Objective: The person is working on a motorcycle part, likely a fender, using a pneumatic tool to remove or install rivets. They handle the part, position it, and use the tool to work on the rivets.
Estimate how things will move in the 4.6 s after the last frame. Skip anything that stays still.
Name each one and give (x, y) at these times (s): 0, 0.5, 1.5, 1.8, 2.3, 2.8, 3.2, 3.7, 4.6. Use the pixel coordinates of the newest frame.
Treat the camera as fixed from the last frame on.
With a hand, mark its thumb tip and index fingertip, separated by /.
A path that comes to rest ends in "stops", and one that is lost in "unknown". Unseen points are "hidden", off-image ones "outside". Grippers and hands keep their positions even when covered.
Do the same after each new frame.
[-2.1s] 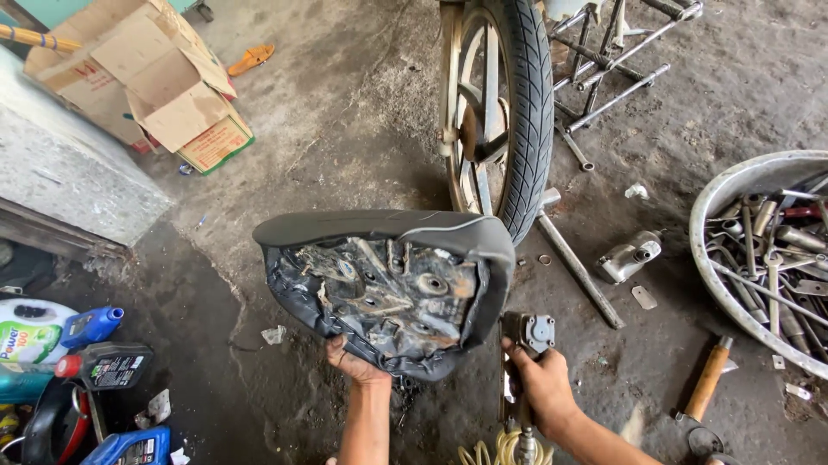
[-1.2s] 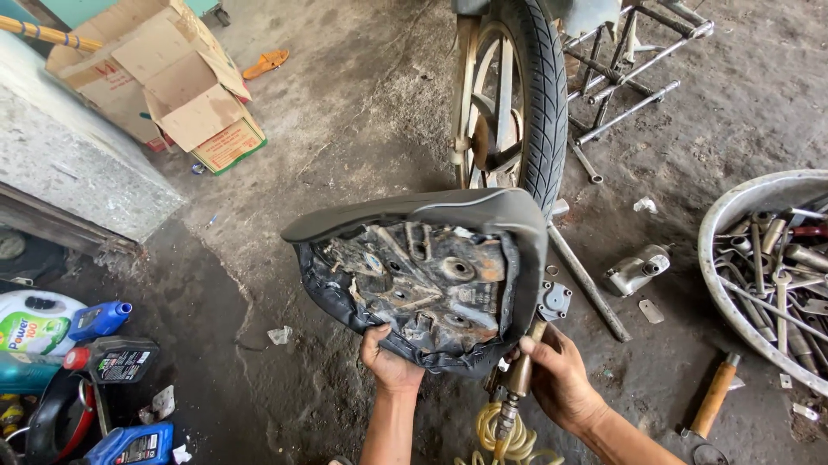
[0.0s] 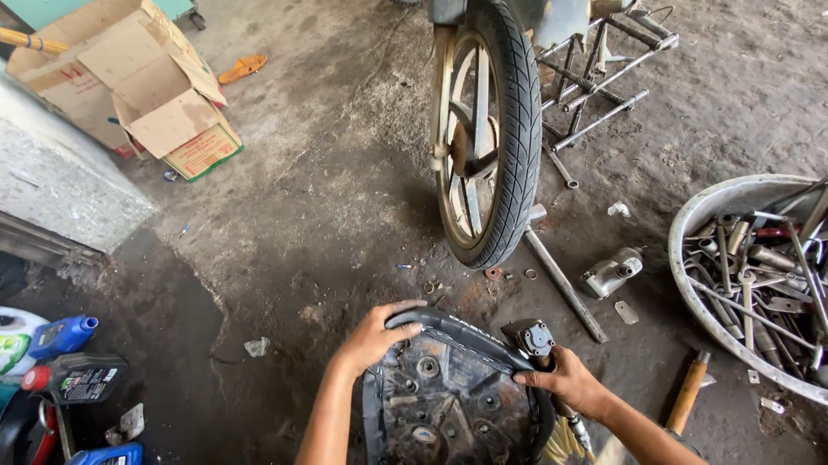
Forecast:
black motorcycle seat: (450, 394) (446, 389) (420, 350) (426, 351) (390, 351) (409, 336) (406, 334) stops
pneumatic staple gun: (542, 357) (541, 364) (522, 397) (503, 421) (508, 397) (492, 385) (476, 379) (458, 380) (457, 388)
left hand: (418, 332)/(423, 303) (429, 331)/(430, 291) (318, 362)/(342, 347) (375, 353)/(383, 348) (373, 313)/(356, 295) (411, 277)/(383, 277) (408, 280)/(381, 264) stops
right hand: (520, 380)/(523, 367) (518, 381)/(525, 369) (496, 394)/(498, 412) (471, 411)/(472, 430) (503, 407)/(508, 418) (485, 399)/(488, 392) (474, 395)/(477, 389) (469, 397)/(473, 398) (466, 402)/(469, 403)

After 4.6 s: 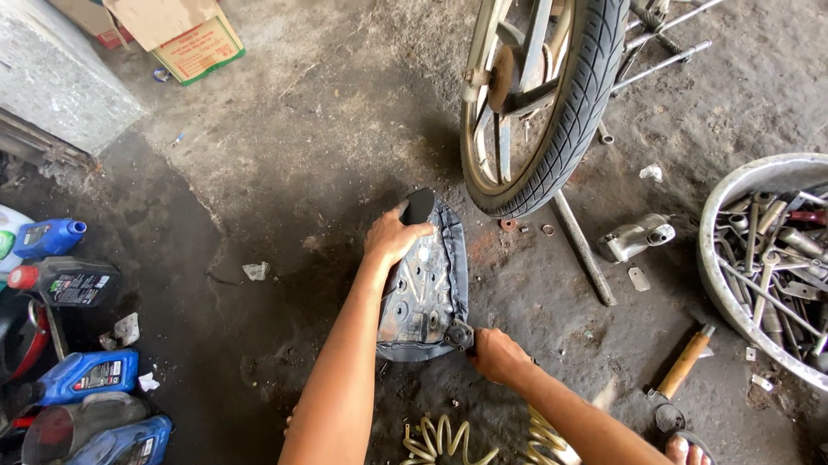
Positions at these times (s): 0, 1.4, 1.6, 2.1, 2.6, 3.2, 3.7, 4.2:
black motorcycle seat: (422, 280) (415, 301) stops
pneumatic staple gun: (467, 340) (499, 344) (480, 335) (457, 321) (446, 320) (440, 325) (443, 332) (439, 338)
left hand: (433, 230)/(407, 203) (438, 273)/(437, 248) (441, 258)/(440, 247) (445, 259)/(447, 244) (441, 261)/(446, 248) stops
right hand: (475, 354)/(478, 355) (489, 357)/(498, 355) (473, 350)/(477, 345) (457, 336)/(460, 333) (451, 336)/(458, 332) (444, 345)/(455, 346) (445, 351)/(454, 351) (446, 357)/(450, 356)

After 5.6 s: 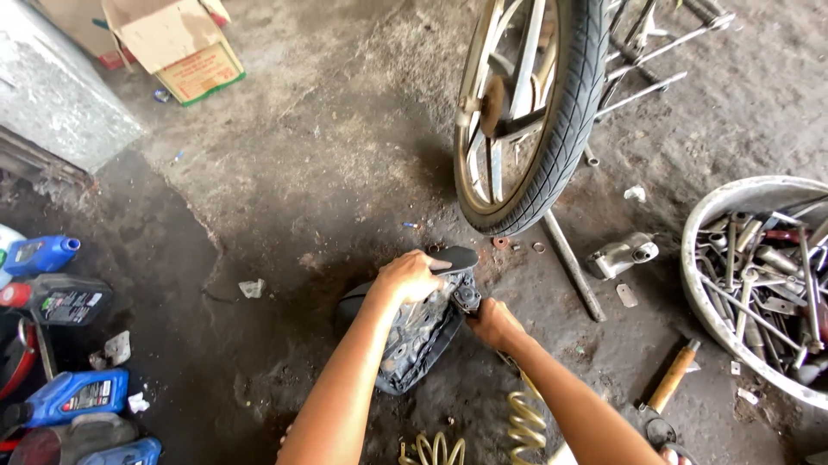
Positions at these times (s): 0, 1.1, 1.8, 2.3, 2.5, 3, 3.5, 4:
black motorcycle seat: (410, 323) (393, 334) (400, 313) (404, 306) (379, 320) (405, 302) stops
pneumatic staple gun: (471, 305) (504, 335) (490, 337) (498, 345) (495, 359) (466, 373) (448, 364) (456, 339)
left hand: (441, 287)/(448, 272) (354, 286)/(361, 260) (378, 262)/(376, 240) (366, 290)/(349, 249) (354, 261)/(341, 267) (418, 231)/(390, 234) (407, 231)/(388, 247) (413, 236)/(390, 236)
right hand: (466, 320)/(477, 322) (489, 339)/(493, 333) (476, 342)/(479, 340) (484, 348)/(494, 358) (484, 367)/(482, 364) (475, 380)/(476, 372) (453, 372)/(458, 369) (469, 355)/(470, 342)

